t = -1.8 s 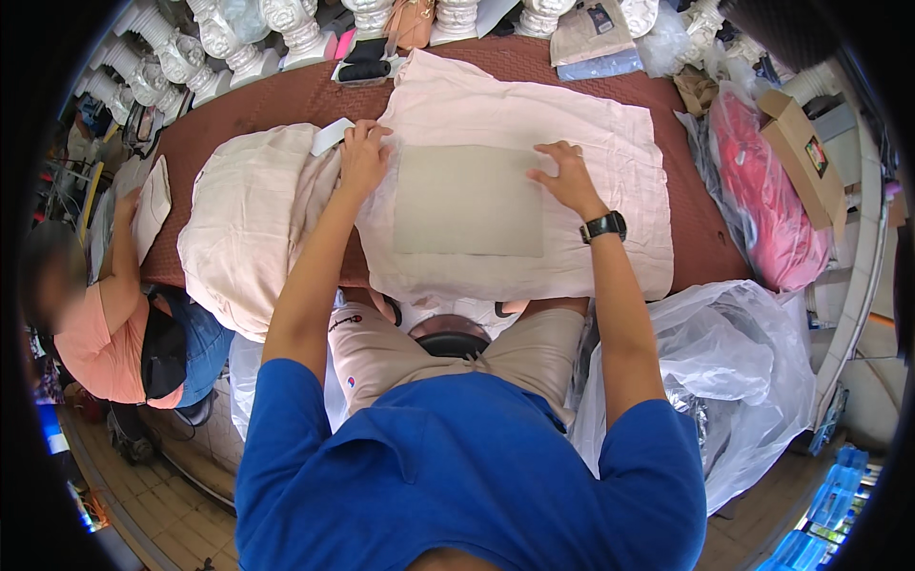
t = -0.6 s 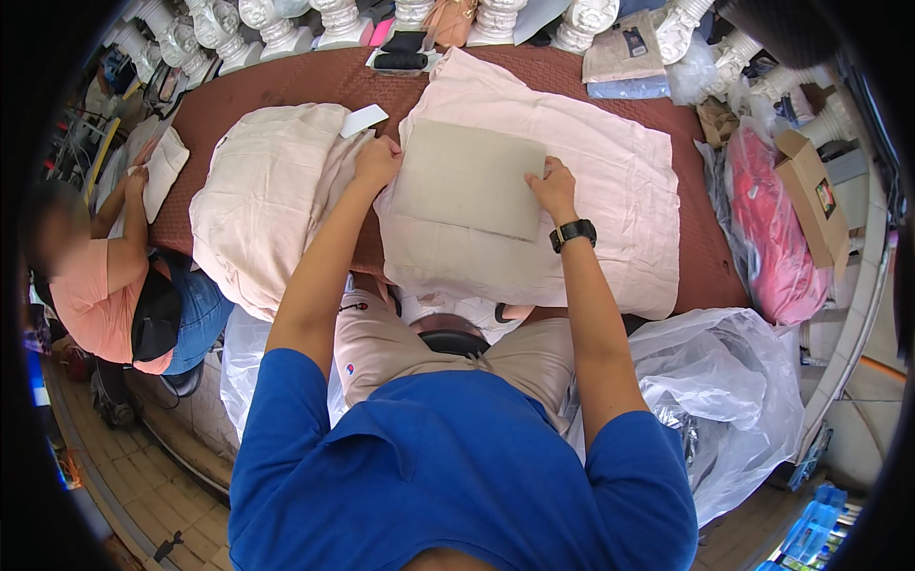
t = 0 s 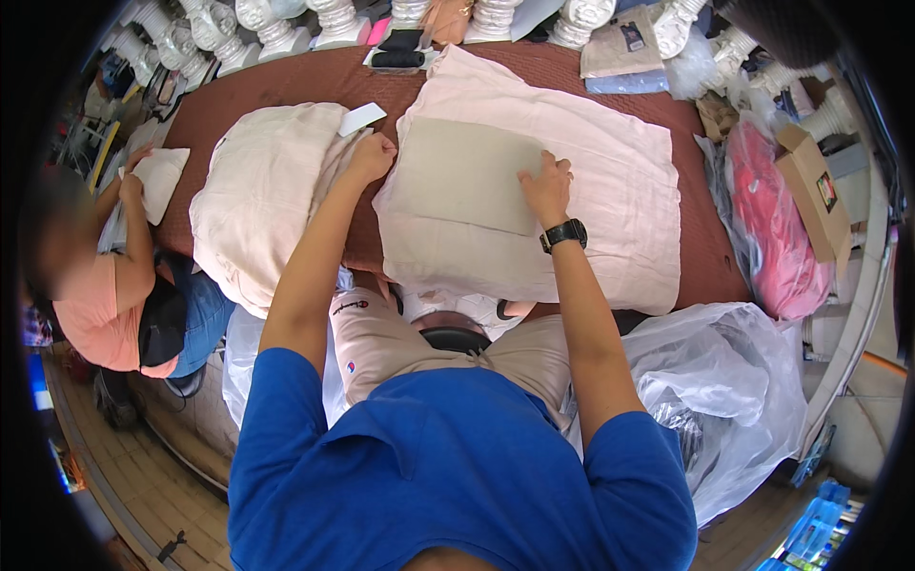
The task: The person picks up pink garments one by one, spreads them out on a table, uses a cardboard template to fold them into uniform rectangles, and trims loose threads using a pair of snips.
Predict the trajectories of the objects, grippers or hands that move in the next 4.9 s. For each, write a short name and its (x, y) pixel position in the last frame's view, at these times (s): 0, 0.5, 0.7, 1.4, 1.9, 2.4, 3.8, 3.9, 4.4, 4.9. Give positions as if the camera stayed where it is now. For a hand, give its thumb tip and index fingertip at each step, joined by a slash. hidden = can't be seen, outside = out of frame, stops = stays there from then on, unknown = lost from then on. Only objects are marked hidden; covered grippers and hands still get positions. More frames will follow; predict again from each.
pale pink shirt: (526, 194) (533, 195) (533, 195) (533, 195) (533, 195) (533, 195) (538, 202) (537, 200) (526, 188) (547, 172)
left hand: (387, 151)/(386, 148) (393, 172)/(381, 157) (395, 175)/(384, 154) (455, 225)/(454, 180) (447, 223)/(440, 175) (445, 220)/(440, 173) (451, 198)/(463, 177) (451, 198)/(462, 180) (455, 161)/(459, 172) (440, 165)/(436, 156)
right hand: (522, 175)/(545, 153) (515, 190)/(539, 165) (517, 192)/(538, 165) (517, 191)/(536, 167) (517, 189)/(538, 164) (517, 189)/(537, 164) (444, 311)/(451, 303) (443, 298)/(450, 290) (489, 194)/(478, 196) (617, 283)/(621, 276)

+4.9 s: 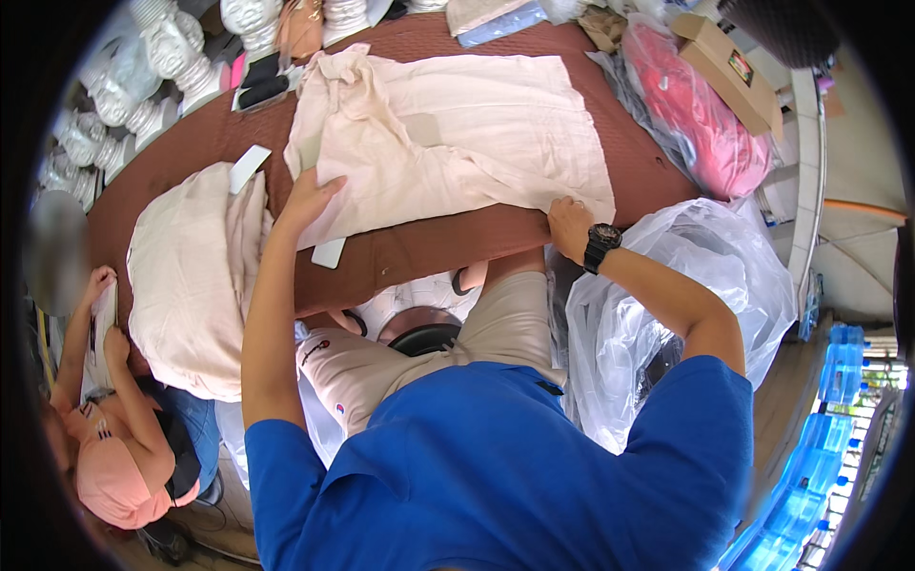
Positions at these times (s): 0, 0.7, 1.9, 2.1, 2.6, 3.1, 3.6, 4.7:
pale pink shirt: (450, 143) (453, 141) (419, 151) (427, 147) (432, 142) (435, 141) (420, 141) (437, 160)
left hand: (342, 179)/(335, 170) (332, 174)/(327, 167) (324, 182)/(318, 174) (333, 175)/(334, 166) (329, 180)/(320, 162) (326, 187)/(341, 168) (347, 184)/(344, 169) (328, 194)/(328, 181)
right hand: (559, 223)/(561, 215) (602, 148)/(605, 147) (348, 62)/(343, 51) (352, 53)/(353, 55) (498, 78)/(497, 66) (526, 179)/(524, 170) (399, 83)/(405, 71) (504, 85)/(492, 79)

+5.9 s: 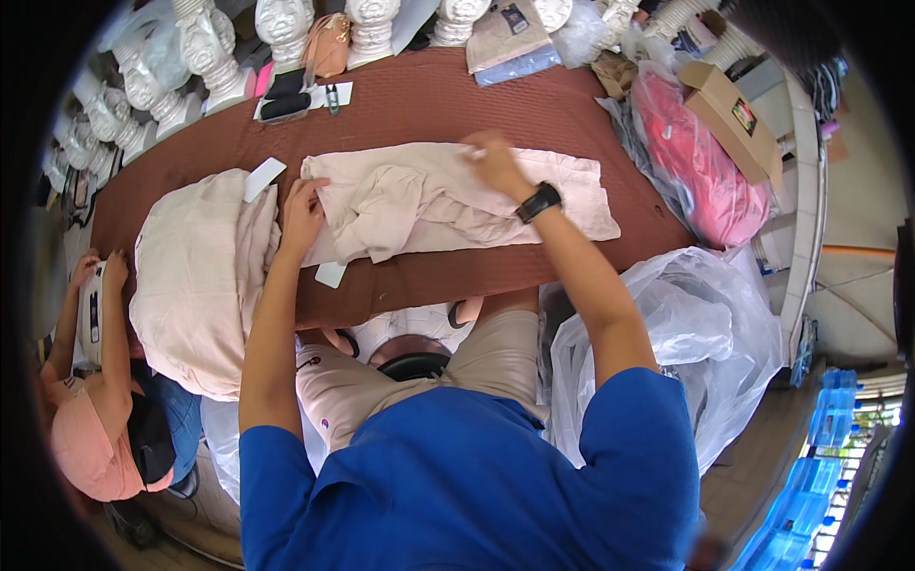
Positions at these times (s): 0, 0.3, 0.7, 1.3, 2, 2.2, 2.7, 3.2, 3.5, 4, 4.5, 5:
pale pink shirt: (455, 200) (455, 198) (453, 199) (459, 199) (457, 198) (458, 199) (455, 198) (456, 198) (457, 198) (461, 199) (452, 200) (443, 215)
left hand: (316, 203)/(326, 181) (317, 204)/(323, 182) (313, 208)/(320, 184) (316, 207)/(323, 183) (314, 210)/(319, 179) (314, 210)/(321, 179) (315, 209)/(323, 178) (316, 208)/(323, 179) (317, 206)/(324, 179) (403, 165)/(410, 146) (557, 210)/(555, 207) (549, 213)/(550, 214)
right hand: (463, 161)/(467, 153) (588, 174)/(597, 172) (586, 168)/(594, 169) (581, 177)/(589, 174) (587, 155)/(598, 149) (587, 147)/(596, 140) (552, 215)/(559, 209) (567, 214)/(568, 215) (577, 212)/(577, 214) (573, 209)/(574, 209) (563, 211)/(566, 212) (336, 119)/(341, 105)

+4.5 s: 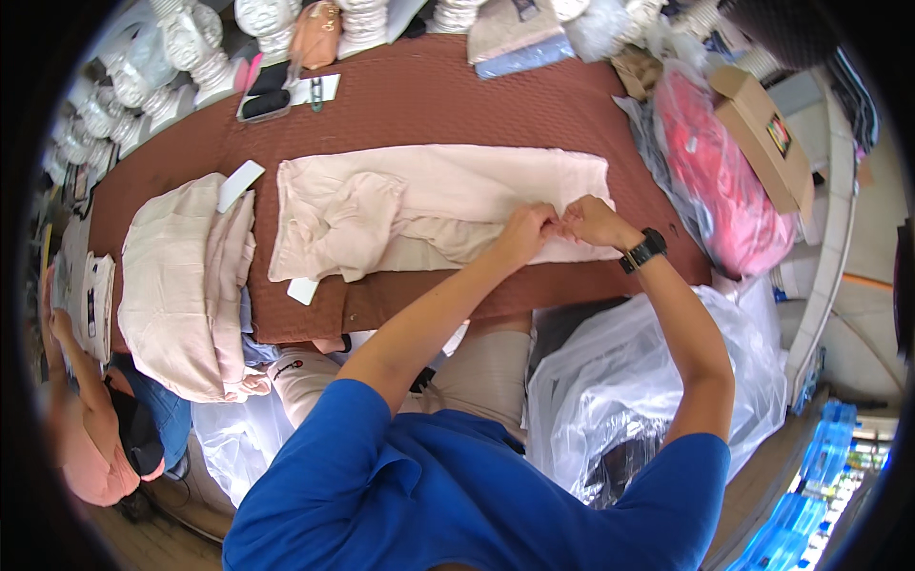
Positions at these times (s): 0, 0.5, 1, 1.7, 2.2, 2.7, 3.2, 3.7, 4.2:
pale pink shirt: (440, 207) (432, 221) (431, 217) (455, 209) (453, 211) (452, 210) (452, 210) (451, 210) (461, 213)
green thread snips: (316, 94) (316, 94) (344, 108) (548, 249) (547, 248) (548, 248) (548, 247) (556, 249) (573, 229)
left hand: (557, 224)/(555, 220) (549, 225)/(550, 226) (543, 216)/(547, 217) (547, 208)/(547, 212) (548, 208)/(548, 211) (548, 209)/(547, 212) (548, 211)/(549, 214) (549, 209)/(549, 211) (513, 183)/(520, 162)
right hand: (564, 225)/(568, 227) (320, 115)/(326, 99) (339, 113)/(347, 114) (558, 224)/(541, 240) (558, 226)/(540, 238) (559, 224)/(542, 235) (559, 223)/(545, 235) (564, 219)/(555, 237) (558, 235)/(563, 219)

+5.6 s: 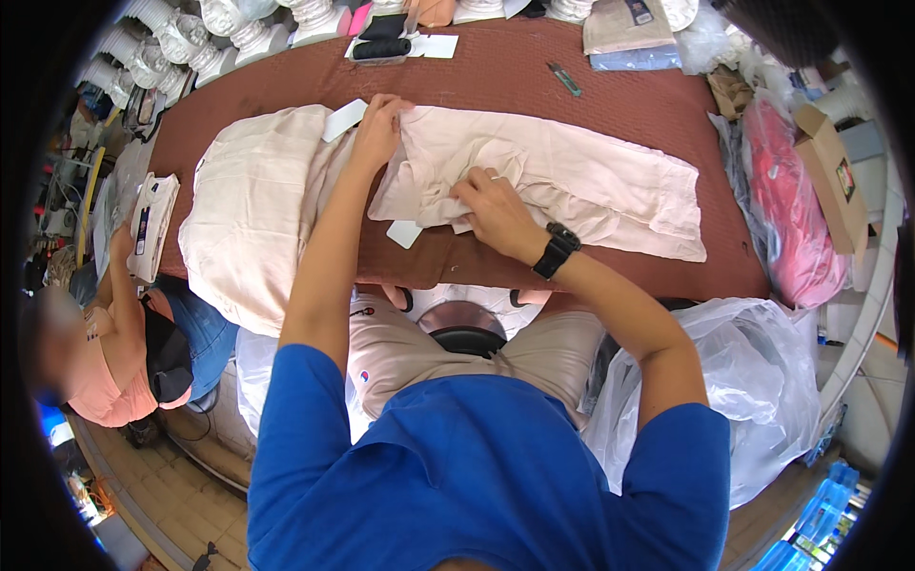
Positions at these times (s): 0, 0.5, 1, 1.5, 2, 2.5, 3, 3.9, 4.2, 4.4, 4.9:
pale pink shirt: (536, 178) (544, 177) (545, 172) (547, 173) (548, 175) (550, 178) (553, 180) (555, 179) (554, 177) (550, 177) (539, 174)
left hand: (399, 115)/(409, 107) (435, 131)/(448, 122) (442, 116)/(444, 142) (453, 142)/(442, 147) (572, 210)/(600, 172) (580, 193)/(591, 182) (582, 175)/(597, 170) (583, 211)/(598, 189) (596, 234)/(609, 194) (605, 229)/(617, 184) (589, 211)/(591, 169)
right hand: (466, 222)/(462, 195) (498, 170)/(502, 152) (654, 64)/(669, 55) (622, 164)/(632, 149) (624, 215)/(628, 197) (623, 225)/(630, 207) (621, 221)/(630, 205) (636, 214)/(642, 206) (680, 206)/(707, 213) (669, 211)/(701, 217) (672, 208)/(693, 210)

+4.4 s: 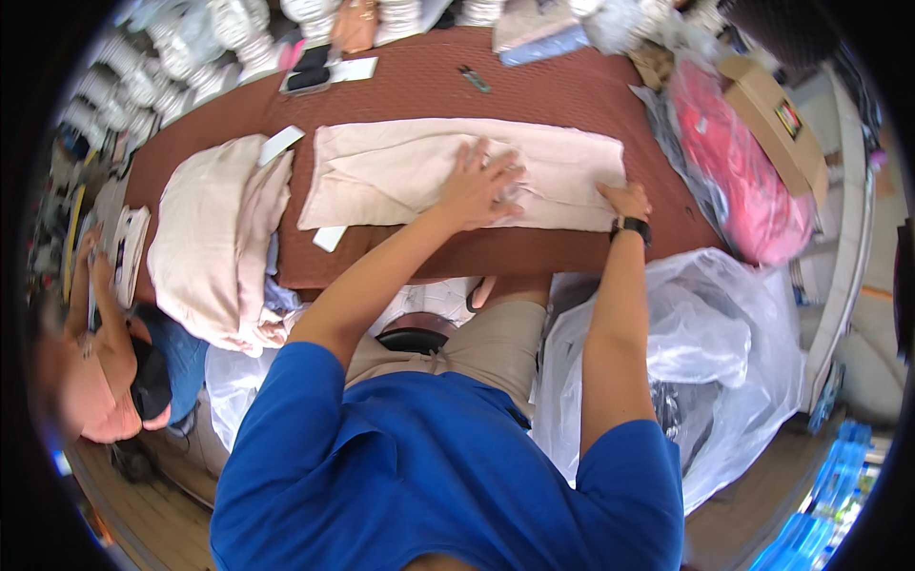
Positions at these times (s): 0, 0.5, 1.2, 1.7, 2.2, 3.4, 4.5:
pale pink shirt: (469, 174) (461, 173) (456, 170) (455, 174) (445, 173) (449, 165) (451, 206)
grey cardboard folding template: hidden hidden hidden hidden hidden (360, 146) (373, 114)
left hand: (519, 210)/(525, 166) (501, 196)/(498, 155) (316, 125)/(320, 120) (330, 128)/(333, 122) (329, 115)/(329, 116) (334, 129)/(329, 122) (228, 125)/(226, 111)
right hand: (597, 188)/(635, 189) (602, 185)/(627, 185) (462, 138)/(468, 120) (344, 161)/(351, 148) (391, 102)/(386, 93) (399, 161)/(394, 148) (472, 72)/(464, 72)

